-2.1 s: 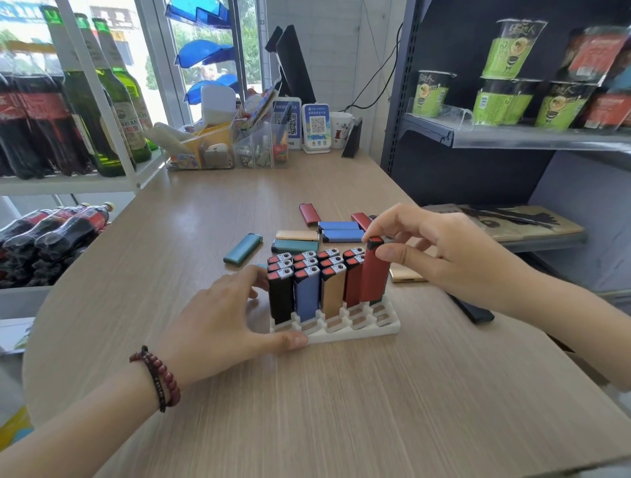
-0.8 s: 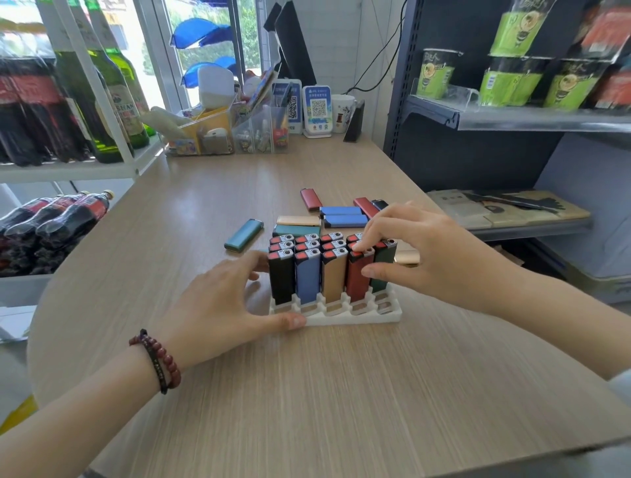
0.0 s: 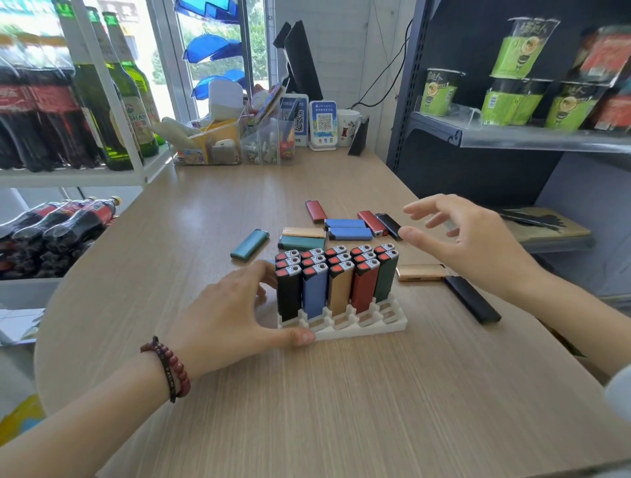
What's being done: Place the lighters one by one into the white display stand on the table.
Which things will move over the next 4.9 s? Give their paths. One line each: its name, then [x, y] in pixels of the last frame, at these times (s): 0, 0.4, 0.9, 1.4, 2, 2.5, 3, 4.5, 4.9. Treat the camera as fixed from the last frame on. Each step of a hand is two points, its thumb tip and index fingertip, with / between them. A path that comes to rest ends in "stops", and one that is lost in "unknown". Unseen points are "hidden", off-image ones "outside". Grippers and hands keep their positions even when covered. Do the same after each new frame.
dark green lighter: [302, 242] [302, 242] [302, 242] [299, 245] [300, 192] [393, 225] [418, 271] [391, 285] [386, 286]
right hand: [403, 226]/[402, 207] [318, 213]/[322, 203] [289, 239]/[288, 226] [283, 250]/[288, 234] [282, 188]/[285, 165] [389, 208]/[378, 187] [410, 264]/[395, 242] [400, 283]/[393, 259] [391, 276]/[385, 264]

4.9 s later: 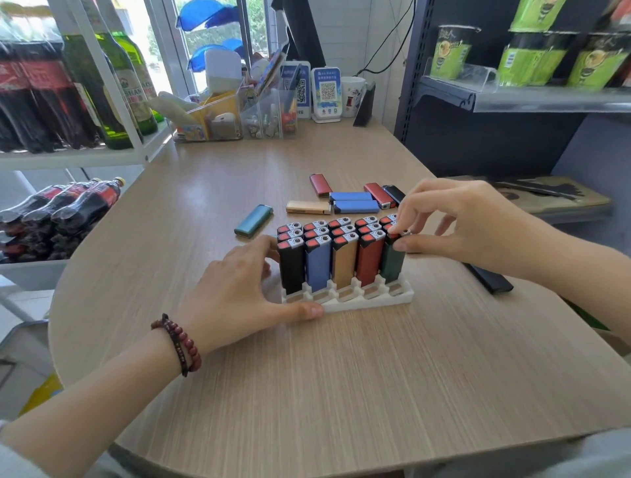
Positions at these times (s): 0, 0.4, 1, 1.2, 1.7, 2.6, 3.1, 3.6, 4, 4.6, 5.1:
black lighter: [489, 276] [489, 276] [481, 268] [478, 270] [466, 296] [299, 261] [298, 279] [292, 278] stops
right hand: [397, 246]/[392, 233] [420, 249]/[407, 215] [463, 279]/[460, 241] [464, 276]/[454, 243] [452, 306]/[429, 266] [308, 258]/[289, 237] [298, 270]/[282, 244] [301, 269]/[285, 255] [310, 279]/[281, 234] [363, 252]/[351, 208] [354, 183]/[353, 175]

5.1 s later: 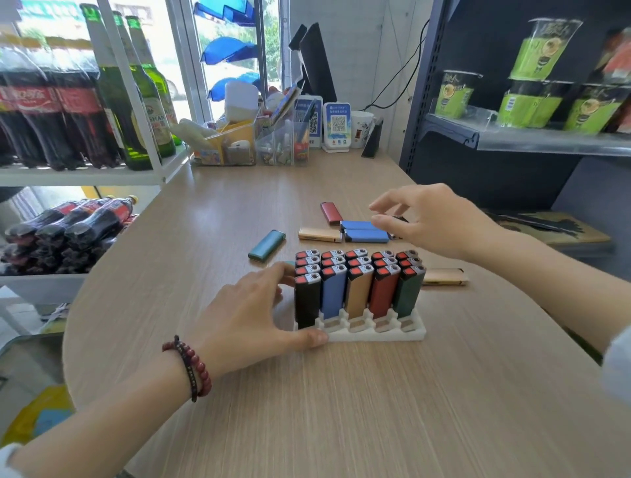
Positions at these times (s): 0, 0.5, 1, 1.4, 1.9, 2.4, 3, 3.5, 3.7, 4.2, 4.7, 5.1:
blue lighter: [366, 236] [364, 236] [367, 238] [359, 196] [381, 229] [339, 291] [341, 302] [337, 306] stops
right hand: [370, 217]/[367, 208] [366, 235]/[366, 227] [367, 247]/[371, 232] [360, 206]/[352, 187] [377, 226]/[380, 193] [342, 281]/[335, 257] [345, 297]/[330, 276] [340, 300]/[334, 287] [343, 300]/[329, 282] [379, 263]/[365, 236] [432, 257]/[427, 240] [441, 282]/[437, 265]

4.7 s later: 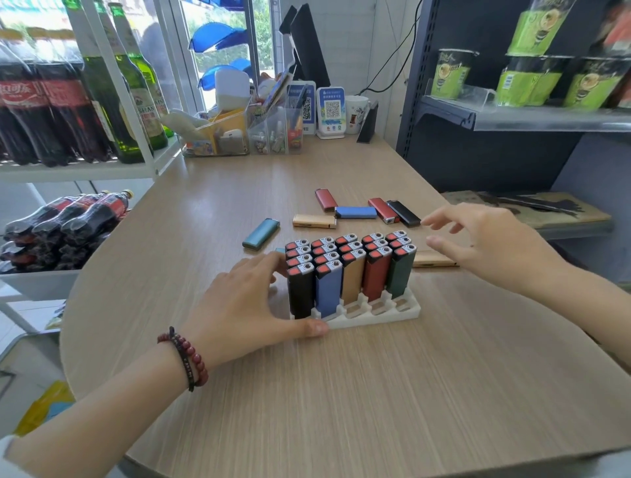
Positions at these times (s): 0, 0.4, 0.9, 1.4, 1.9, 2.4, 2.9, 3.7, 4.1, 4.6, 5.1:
gold lighter: [434, 259] [437, 260] [455, 242] [423, 235] [362, 279] [354, 286] stops
red lighter: [383, 210] [383, 210] [383, 210] [383, 210] [383, 210] [383, 210] [383, 210] [383, 210] [383, 210] [383, 210] [388, 233]
right hand: [424, 237]/[419, 221] [434, 263]/[431, 246] [442, 234]/[449, 216] [424, 209]/[408, 196] [371, 269]/[360, 244] [360, 276]/[349, 251] [357, 281]/[344, 259] [397, 218]/[388, 206] [403, 241]/[401, 229] [393, 233]/[392, 206] [402, 242]/[410, 244]

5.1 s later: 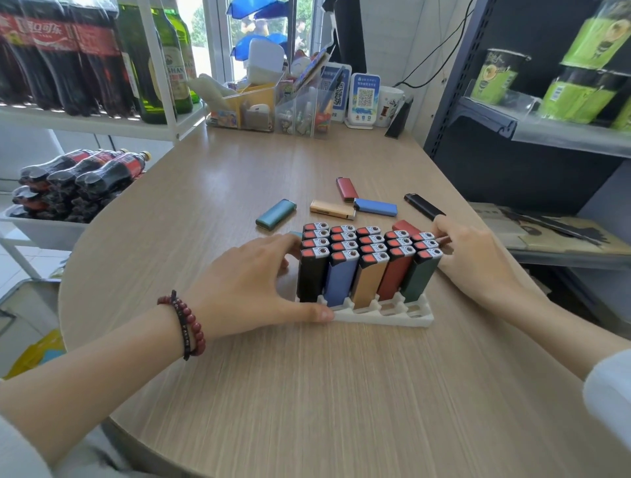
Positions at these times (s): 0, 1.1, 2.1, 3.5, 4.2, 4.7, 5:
red lighter: [411, 232] [482, 204] [411, 276] [399, 283] [380, 269] stops
white lighter display stand: [366, 309] [365, 310] [367, 309] [366, 308] [352, 310] [346, 309] [344, 310]
left hand: [342, 317]/[323, 235] [340, 317]/[321, 231] [338, 323]/[317, 242] [336, 325]/[319, 236] [319, 321]/[304, 254] [312, 319]/[295, 252] [309, 321]/[296, 253]
right hand: [422, 244]/[432, 247] [481, 180]/[481, 165] [415, 268]/[400, 245] [401, 272]/[395, 238] [305, 198]/[307, 171] [278, 198]/[280, 179] [287, 212]/[275, 196]

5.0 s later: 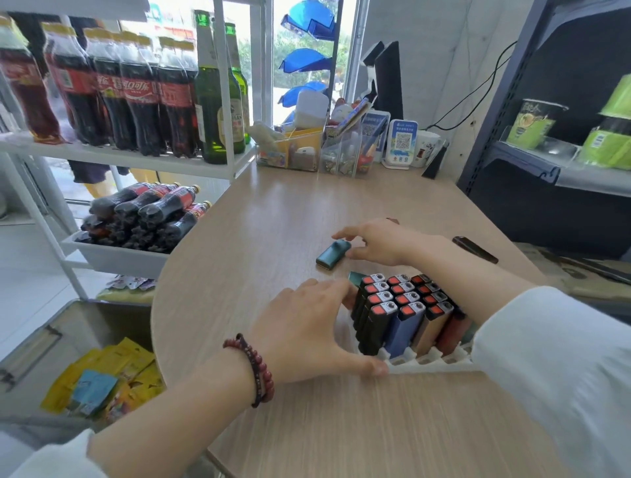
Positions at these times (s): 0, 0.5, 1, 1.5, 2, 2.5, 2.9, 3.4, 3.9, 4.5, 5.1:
teal green lighter: [333, 253] [342, 256] [401, 222] [513, 269] [520, 297] [498, 311] [490, 309] [482, 311] [480, 310] [460, 307] [460, 307]
white lighter display stand: [424, 359] [424, 358] [432, 359] [425, 336] stops
left hand: [392, 368]/[368, 297] [393, 370]/[371, 297] [412, 386]/[384, 286] [407, 351]/[376, 277] [403, 349]/[377, 281] [402, 348]/[374, 279] [406, 351]/[373, 272] [406, 352]/[373, 274] [406, 352]/[373, 274] [405, 350]/[371, 275] [403, 347]/[374, 277]
right hand: [345, 252]/[332, 236] [351, 260]/[352, 247] [412, 223]/[413, 211] [530, 269]/[523, 255] [530, 289]/[510, 263] [514, 308]/[502, 285] [512, 305]/[487, 283] [498, 303]/[482, 282] [501, 319]/[476, 281] [494, 306]/[495, 287] [479, 281]/[484, 257]

